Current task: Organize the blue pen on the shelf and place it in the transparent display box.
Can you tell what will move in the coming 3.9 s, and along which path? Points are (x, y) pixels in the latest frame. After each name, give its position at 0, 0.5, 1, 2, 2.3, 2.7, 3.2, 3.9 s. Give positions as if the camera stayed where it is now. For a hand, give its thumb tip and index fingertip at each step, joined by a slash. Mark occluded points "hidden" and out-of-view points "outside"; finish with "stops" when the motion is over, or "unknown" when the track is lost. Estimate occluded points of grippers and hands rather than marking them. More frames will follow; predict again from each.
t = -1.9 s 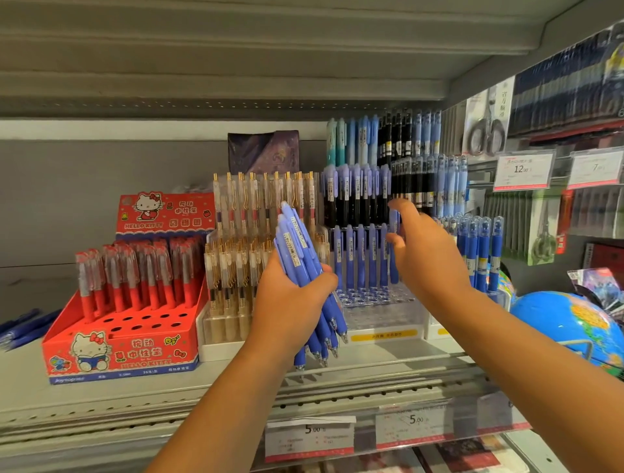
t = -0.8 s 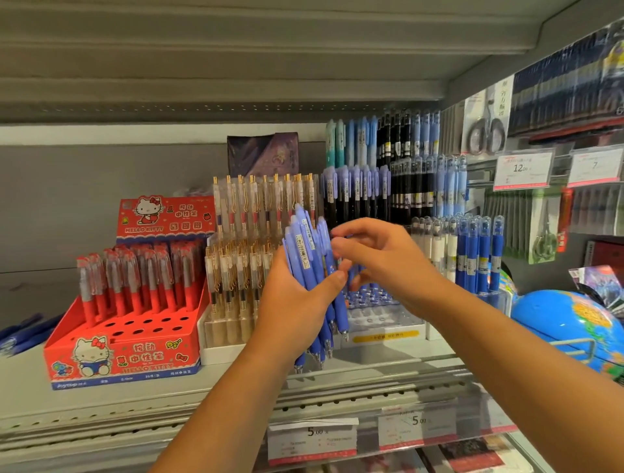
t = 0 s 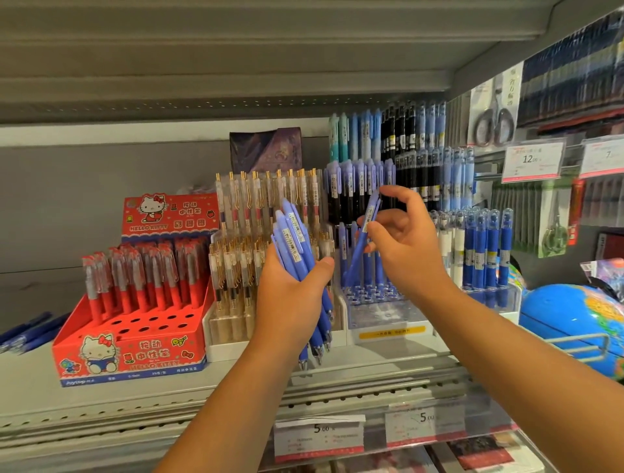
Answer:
bunch of blue pens: (303, 283) (314, 280) (315, 284) (332, 291) (322, 290) (314, 290) stops
blue pen: (362, 239) (359, 241) (345, 260) hidden hidden (353, 261) stops
blue pen: hidden hidden hidden (339, 266) (345, 259) (372, 237) (358, 261) (356, 261)
left hand: (330, 252)/(300, 225) (339, 257)/(319, 232) (341, 263)/(313, 229) (373, 282)/(345, 235) (356, 265)/(327, 224) (341, 263)/(322, 233) (330, 270)/(323, 248) (338, 267)/(319, 232)
right hand: (370, 220)/(377, 190) (368, 222)/(373, 191) (350, 249)/(345, 229) (345, 238)/(343, 229) (362, 226)/(358, 223) (386, 206)/(387, 197) (365, 233)/(365, 228) (360, 242)/(358, 233)

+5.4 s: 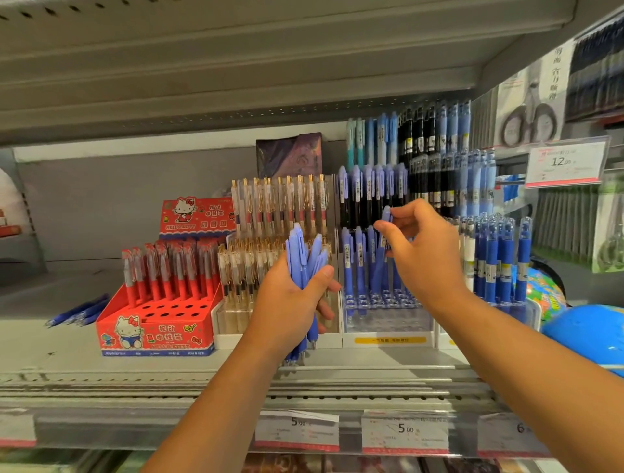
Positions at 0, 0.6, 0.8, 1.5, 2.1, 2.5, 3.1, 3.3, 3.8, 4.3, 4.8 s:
blue pen: (380, 252) (373, 264) stops
blue pen: hidden hidden hidden (325, 281) (401, 249) (393, 256) (386, 264) stops
blue pen: hidden hidden hidden hidden hidden hidden hidden hidden (322, 288) (362, 259) (407, 245)
left hand: (327, 268)/(321, 253) (328, 268)/(317, 248) (330, 271)/(317, 248) (344, 274)/(330, 249) (327, 269)/(320, 260) (329, 271)/(322, 261) (330, 269)/(332, 275) (329, 267)/(332, 274) (329, 267)/(339, 283) (323, 262)/(334, 262) (327, 259)/(340, 256)
right hand: (379, 220)/(389, 219) (368, 242)/(377, 236) (366, 241)/(379, 234) (340, 267)/(339, 269) (415, 207)/(419, 193) (388, 218)/(394, 213) (386, 240)/(389, 235) (389, 249)/(393, 248) (339, 260)/(329, 253) (389, 225)/(382, 218) (410, 210)/(406, 196)

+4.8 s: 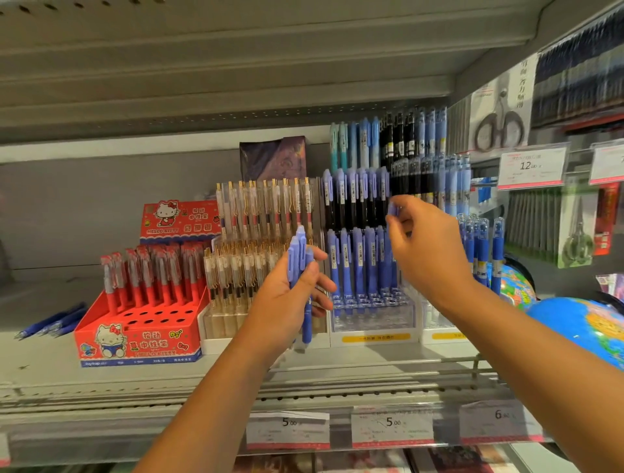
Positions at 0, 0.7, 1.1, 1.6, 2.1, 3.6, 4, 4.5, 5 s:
blue pen: (391, 246) (383, 263) (383, 265) (383, 267) (383, 267) (383, 267) hidden hidden hidden
blue pen: hidden hidden (310, 305) (376, 260) (395, 254) (391, 271) hidden hidden hidden
blue pen: hidden hidden hidden hidden hidden (346, 245) (335, 246) (333, 266) (335, 267)
blue pen: hidden hidden hidden hidden hidden (293, 273) (305, 285) (318, 293) (336, 250)
left hand: (314, 261)/(327, 257) (321, 267)/(322, 246) (320, 265)/(332, 260) (314, 262)/(329, 264) (311, 272)/(322, 274) (310, 255)/(320, 260) (307, 259)/(324, 251) (319, 272)/(319, 262) (337, 232)/(329, 223)
right hand: (393, 212)/(389, 199) (381, 244)/(385, 235) (319, 261)/(314, 258) (372, 215)/(372, 207) (387, 214)/(395, 207) (359, 211)/(361, 197) (342, 215)/(341, 202) (334, 248)/(330, 233) (328, 265)/(342, 234)

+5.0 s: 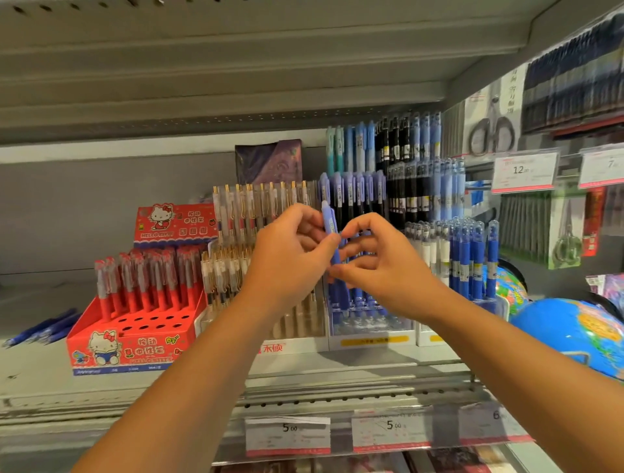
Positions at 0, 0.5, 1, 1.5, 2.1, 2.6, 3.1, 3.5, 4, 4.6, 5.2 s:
small bunch of blue pens: (45, 329) (45, 329) (45, 329) (45, 329) (45, 329) (45, 329) (48, 324) (69, 332) (2, 278) (245, 263) (309, 244)
blue pen: (335, 254) (354, 245) (350, 256) (345, 270) hidden hidden hidden hidden hidden hidden hidden
blue pen: hidden hidden hidden hidden hidden hidden hidden (93, 324) (73, 259) (310, 276) (357, 250)
left hand: (336, 235)/(328, 226) (327, 260)/(339, 220) (326, 261)/(337, 220) (328, 262)/(336, 213) (42, 343)/(51, 330) outside (75, 326)/(42, 337) (57, 338)/(86, 336) (14, 288)/(15, 290) (265, 271)/(261, 270) (321, 241)/(328, 241)
right hand: (327, 268)/(341, 238) (345, 250)/(359, 196) (343, 261)/(356, 212) (344, 285)/(345, 234) (89, 326)/(100, 303) (36, 320)/(46, 311) (99, 324)/(112, 319) (89, 323)/(92, 314) (77, 272)/(63, 260) (303, 261)/(303, 263) (351, 242)/(362, 202)

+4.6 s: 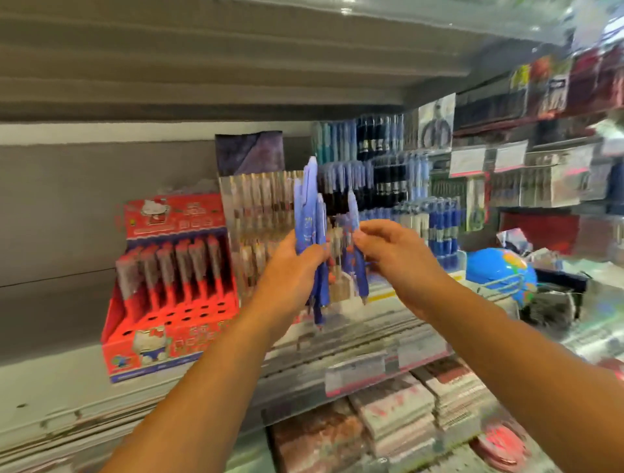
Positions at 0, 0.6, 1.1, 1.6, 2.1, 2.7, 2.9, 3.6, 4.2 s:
small bunch of blue pens: (312, 239) (346, 222) (348, 239) (356, 245) (348, 244) (357, 247) (356, 246) (343, 240) (351, 244)
blue pen: (358, 246) (370, 225) (375, 239) hidden hidden hidden hidden hidden hidden
blue pen: hidden hidden hidden (371, 237) (385, 221) (376, 240) hidden hidden hidden
blue pen: hidden hidden hidden hidden hidden hidden hidden (397, 226) (388, 239)
left hand: (324, 245)/(328, 243) (353, 218)/(360, 218) (356, 236)/(357, 236) (367, 243)/(367, 243) (364, 240)/(352, 228) (372, 242)/(363, 234) (372, 242)/(364, 234) (353, 233)/(355, 235) (361, 237)/(364, 233)
right hand: (351, 234)/(348, 236) (364, 219)/(371, 185) (366, 244)/(365, 219) (364, 220)/(366, 207) (386, 199)/(388, 178) (373, 230)/(373, 211) (374, 221)/(373, 206) (389, 196)/(399, 187) (386, 211)/(384, 208)

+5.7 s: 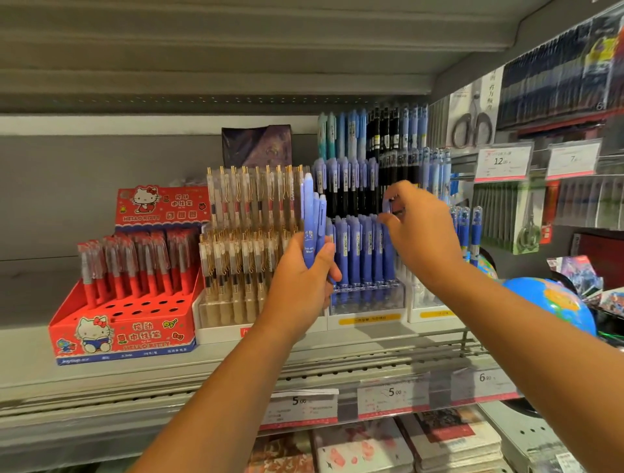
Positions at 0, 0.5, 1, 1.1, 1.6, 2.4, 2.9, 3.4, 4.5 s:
small bunch of blue pens: (314, 246) (314, 246) (316, 249) (307, 246) (291, 242) (302, 242) hidden hidden hidden
blue pen: (388, 241) (389, 249) (390, 255) (390, 255) hidden hidden hidden hidden hidden
blue pen: hidden hidden (331, 246) (338, 242) (338, 241) (331, 259) hidden hidden hidden
blue pen: hidden hidden hidden hidden hidden hidden (306, 231) (318, 228) (364, 244)
left hand: (328, 241)/(330, 233) (330, 241)/(336, 239) (329, 241)/(341, 238) (322, 237)/(335, 239) (304, 227)/(315, 242) (320, 239)/(323, 237) (318, 232)/(328, 251) (324, 239)/(341, 242) (371, 252)/(359, 232)
right hand: (382, 212)/(387, 197) (382, 206)/(377, 196) (334, 212)/(340, 199) (344, 204)/(348, 190) (347, 205)/(343, 187) (341, 215)/(330, 211) (346, 209)/(349, 194) (351, 213)/(348, 194) (363, 215)/(369, 195)

